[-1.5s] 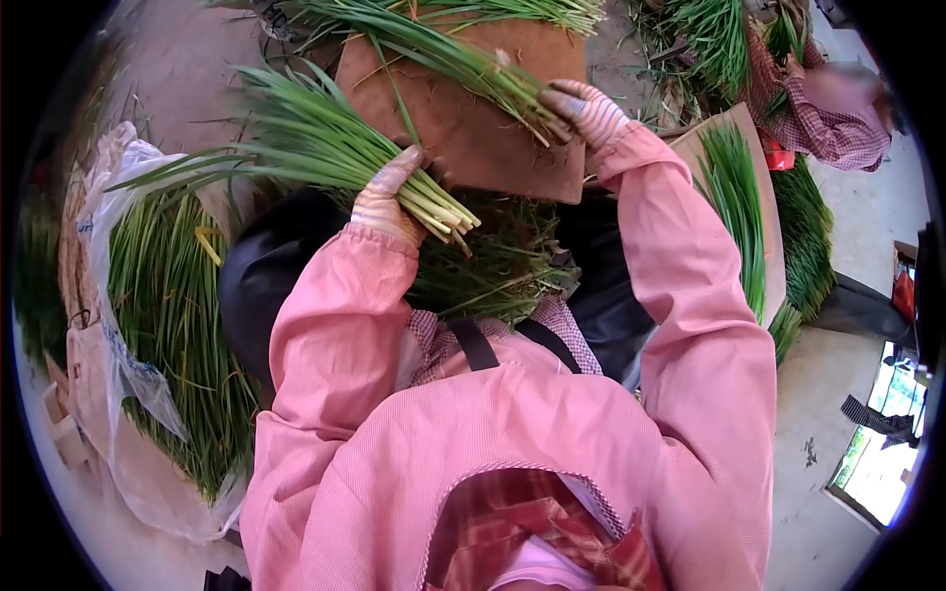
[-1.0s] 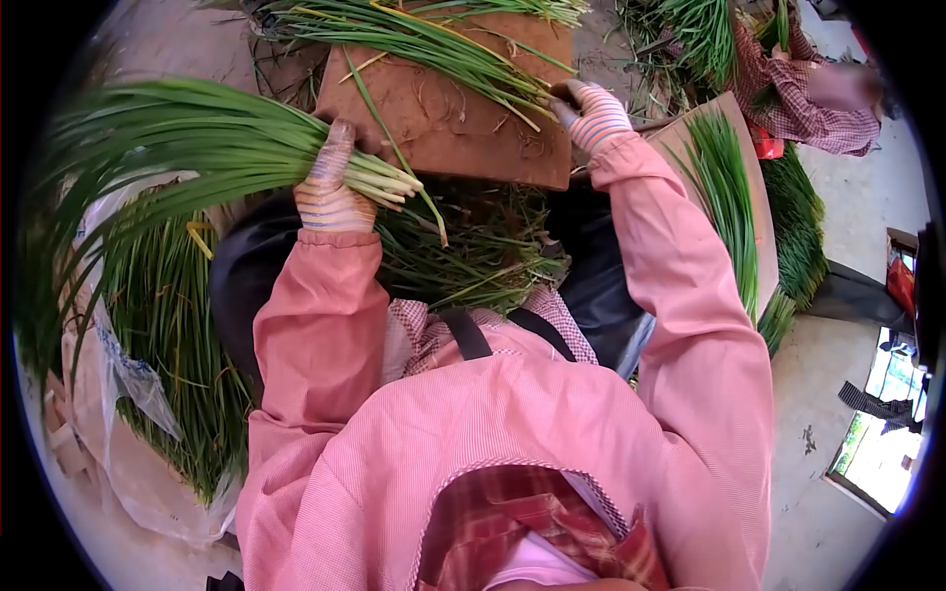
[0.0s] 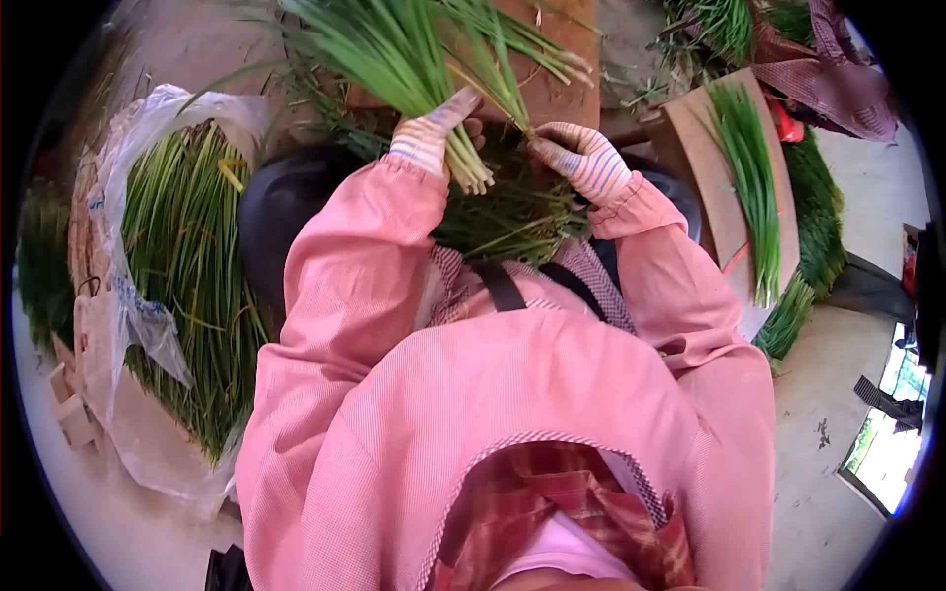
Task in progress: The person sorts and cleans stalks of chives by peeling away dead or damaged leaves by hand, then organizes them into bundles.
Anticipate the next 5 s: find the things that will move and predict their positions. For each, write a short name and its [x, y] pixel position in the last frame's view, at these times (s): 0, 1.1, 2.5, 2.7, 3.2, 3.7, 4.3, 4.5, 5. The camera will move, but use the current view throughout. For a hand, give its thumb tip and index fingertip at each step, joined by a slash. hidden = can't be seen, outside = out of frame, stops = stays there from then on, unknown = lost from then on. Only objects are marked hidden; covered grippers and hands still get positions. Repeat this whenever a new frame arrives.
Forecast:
thick bunch of cleaned chives: [402, 62] [357, 71] [349, 66] [368, 53] [270, 60] [303, 48] [313, 48] [328, 48] [397, 66]
handful of chives with dirty roots: [517, 37] [517, 37] [517, 37] [517, 37] [487, 11] [485, 18] [478, 16] [493, 5] [519, 21]
left hand: [471, 98]/[467, 96] [431, 77]/[429, 88] [430, 69]/[433, 69] [452, 89]/[446, 84] [402, 56]/[375, 46] [401, 57]/[384, 44] [417, 64]/[401, 53] [430, 69]/[417, 65] [470, 108]/[468, 104]
right hand: [536, 145]/[528, 144] [525, 142]/[520, 142] [553, 159]/[550, 143] [485, 133]/[481, 122] [563, 65]/[573, 43] [544, 45]/[546, 45] [553, 78]/[559, 69] [581, 57]/[580, 58] [510, 138]/[503, 127]

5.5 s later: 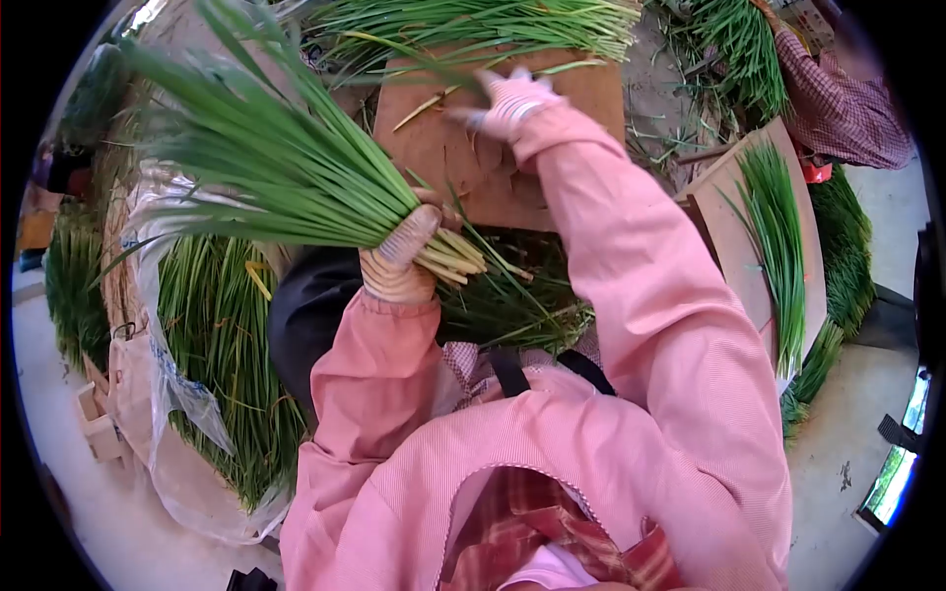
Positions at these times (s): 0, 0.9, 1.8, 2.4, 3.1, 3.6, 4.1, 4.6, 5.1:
thick bunch of cleaned chives: [318, 185] [513, 124] [432, 117] [344, 293] [320, 322] [434, 341] [370, 403] [403, 434] [256, 384]
left hand: [426, 213]/[421, 195] [569, 237]/[578, 195] [523, 114]/[505, 89] [523, 248]/[481, 218] [457, 277]/[426, 233] [540, 354]/[511, 285] [508, 386]/[445, 326] [528, 425]/[508, 378] [298, 360]/[243, 325]
right hand: [462, 122]/[488, 72] [560, 282]/[560, 159] [659, 179]/[642, 129] [667, 325]/[680, 291] [625, 378]/[635, 356] [618, 381]/[616, 371] [588, 402]/[584, 358] [581, 404]/[569, 388] [590, 350]/[589, 338]

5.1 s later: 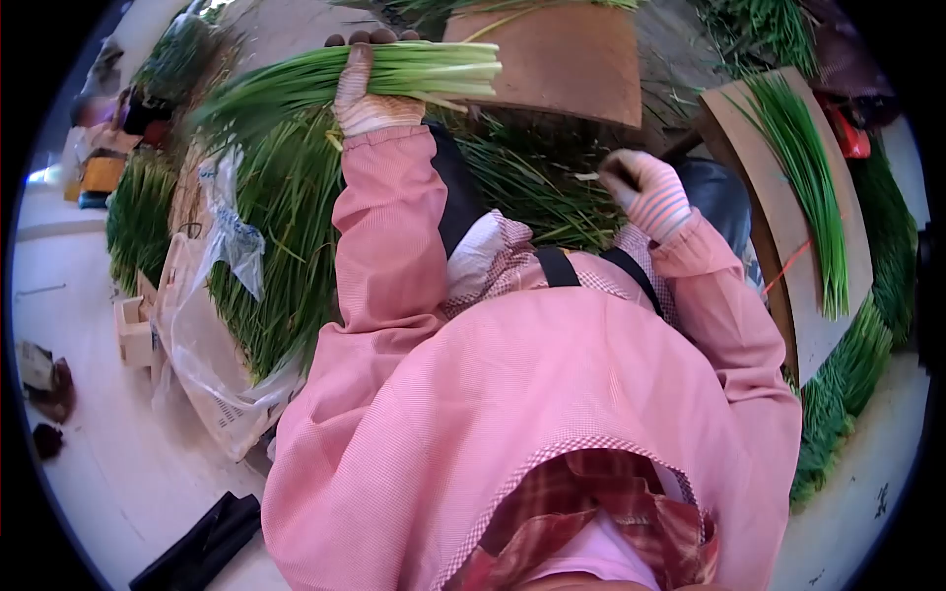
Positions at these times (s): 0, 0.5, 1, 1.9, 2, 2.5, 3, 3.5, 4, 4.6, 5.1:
thick bunch of cleaned chives: [333, 77] [426, 33] [557, 39] [754, 154] [784, 151] [766, 186] [785, 176] hidden hidden [807, 191] [807, 191]
large bunch of untrimmed chives: outside outside outside outside outside outside outside outside outside [506, 25] [500, 31]
left hand: [370, 50]/[344, 41] [539, 44]/[511, 23] [620, 87]/[630, 92] [786, 90]/[793, 97] [774, 39]/[779, 47] [647, 80]/[639, 74] [621, 83]/[613, 72] [572, 49]/[573, 52] [546, 39]/[546, 56] [540, 32]/[551, 42] [541, 23]/[542, 42]
right hand: [607, 182]/[606, 172] [652, 79]/[612, 62] [625, 160]/[634, 104] [843, 273]/[836, 262] [853, 280]/[857, 263] [832, 306]/[855, 277] [818, 269]/[842, 240] outside outside [558, 52]/[549, 9] [561, 6]/[570, 5]

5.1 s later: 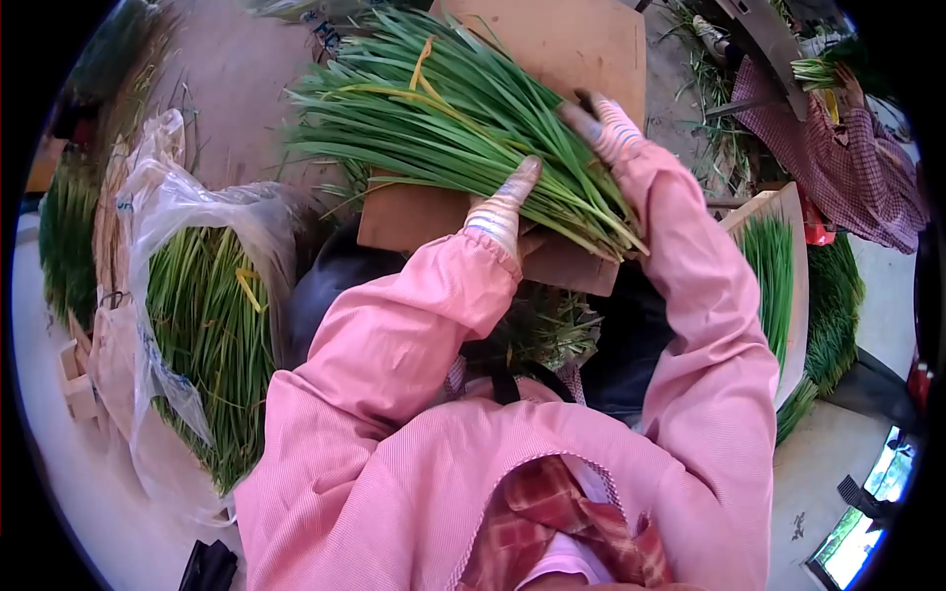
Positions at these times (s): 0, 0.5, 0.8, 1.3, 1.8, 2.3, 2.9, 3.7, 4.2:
large bunch of untrimmed chives: [466, 130] [499, 91] [485, 110] [491, 139] [506, 202] stops
small bunch of chive stalks: hidden hidden hidden [484, 191] [457, 235] [456, 247] [494, 226] [369, 250] [455, 266]
left hand: [533, 163]/[521, 167] [574, 151]/[574, 131] [524, 181]/[513, 165] [504, 215]/[474, 182] [488, 266]/[463, 226] [490, 274]/[491, 254] [508, 269]/[498, 259] [428, 243]/[417, 240] [476, 290]/[480, 298]
right hand: [565, 113]/[573, 98] [616, 149]/[592, 61] [576, 118]/[576, 64] [612, 111]/[617, 77] [556, 267]/[544, 273] [507, 284]/[505, 270] [525, 302]/[518, 295] [518, 247]/[526, 242] [544, 307]/[528, 309]

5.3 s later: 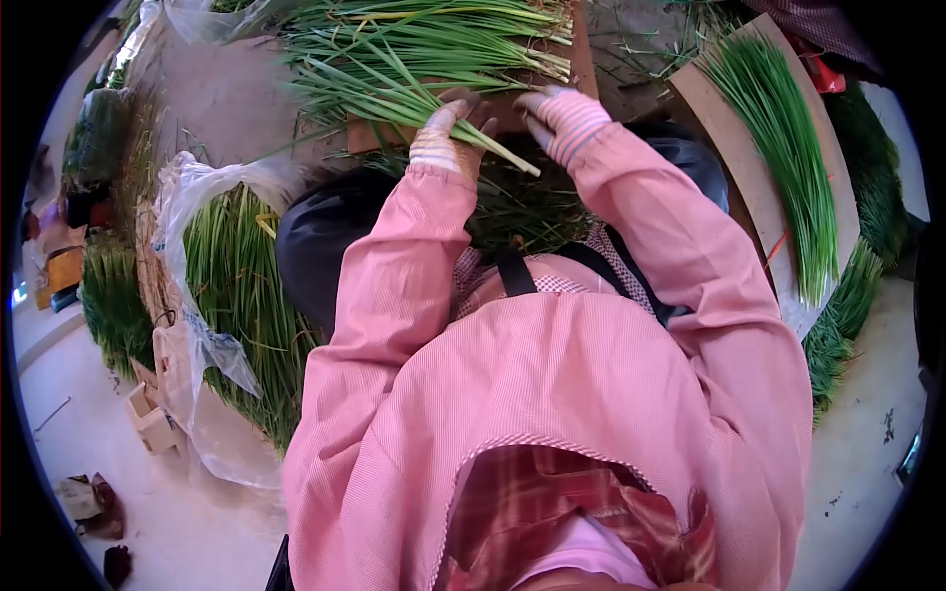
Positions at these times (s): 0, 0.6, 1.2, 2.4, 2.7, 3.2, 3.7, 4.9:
small bunch of chive stalks: [411, 108] [418, 119] [371, 108] [393, 133] [289, 121] [384, 146] [419, 132] [337, 126]
left hand: [457, 103]/[453, 94] [467, 129]/[467, 140] [439, 115]/[426, 124] [456, 150]/[445, 159] [361, 111]/[358, 124] [422, 146]/[441, 145] [491, 161]/[469, 132] [399, 99]/[404, 89]
right hand: [528, 121]/[519, 105] [519, 147]/[525, 139] [510, 156]/[521, 144] [479, 162]/[483, 156] [553, 197]/[562, 181] [526, 169]/[526, 176] [512, 194]/[508, 196] [551, 73]/[555, 50]

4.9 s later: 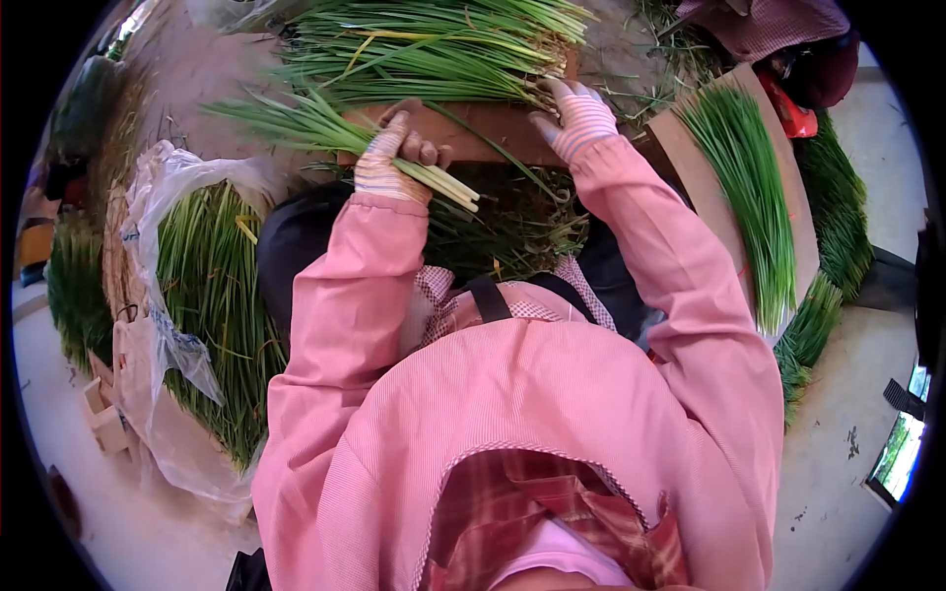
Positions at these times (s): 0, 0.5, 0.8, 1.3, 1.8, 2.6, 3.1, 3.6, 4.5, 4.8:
small bunch of chive stalks: [340, 133] [371, 140] [344, 142] [275, 157] [371, 164] [398, 148] [296, 138] [388, 142] [413, 134] [415, 144]
left hand: [403, 116]/[409, 107] [448, 137]/[443, 120] [433, 140]/[424, 123] [340, 130]/[325, 119] [454, 168]/[449, 161] [453, 171]/[445, 173] [373, 137]/[358, 142] [446, 158]/[435, 165] [448, 156]/[444, 173] [464, 170]/[457, 171]
right hand: [542, 109]/[548, 88] [538, 78]/[538, 86] [550, 72]/[554, 59] [525, 90]/[531, 78] [566, 125]/[549, 136] [475, 184]/[469, 177] [523, 241]/[527, 227] [474, 174]/[472, 169] [476, 203]/[469, 200] [478, 211]/[469, 213]

